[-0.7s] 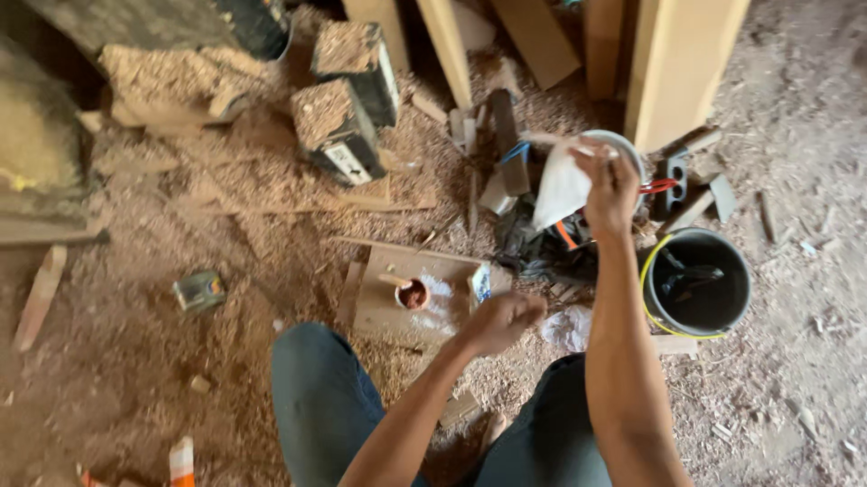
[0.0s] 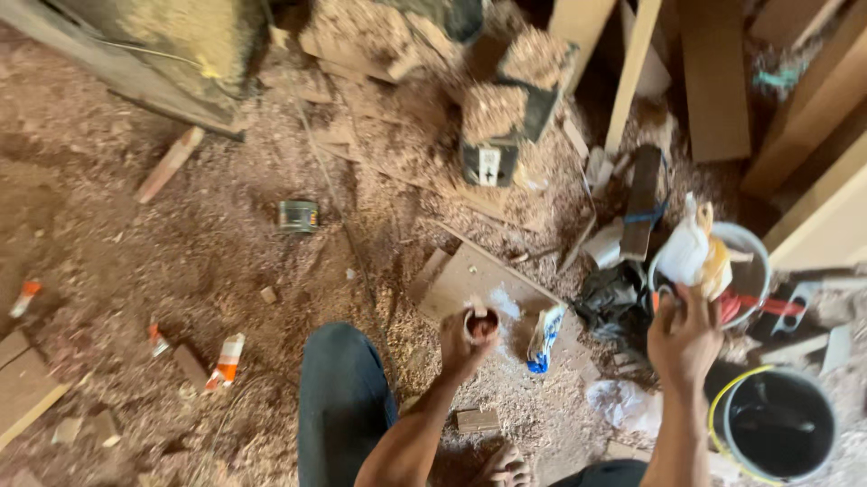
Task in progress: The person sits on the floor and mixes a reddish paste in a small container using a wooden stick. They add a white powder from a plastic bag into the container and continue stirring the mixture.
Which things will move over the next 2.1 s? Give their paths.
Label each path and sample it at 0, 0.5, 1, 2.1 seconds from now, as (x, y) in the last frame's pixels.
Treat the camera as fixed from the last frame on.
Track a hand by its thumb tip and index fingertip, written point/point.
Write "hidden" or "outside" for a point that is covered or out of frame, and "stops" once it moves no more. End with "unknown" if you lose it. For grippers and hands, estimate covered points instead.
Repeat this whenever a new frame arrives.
small container of reddish paste with wooden stick: (481, 325) (517, 332) (635, 338) (806, 457)
left hand: (497, 339)/(471, 308) (500, 348)/(511, 317) (577, 338)/(600, 325) (715, 423)/(741, 398)
right hand: (669, 302)/(677, 290) (585, 414)/(579, 429) (579, 424)/(558, 429) outside

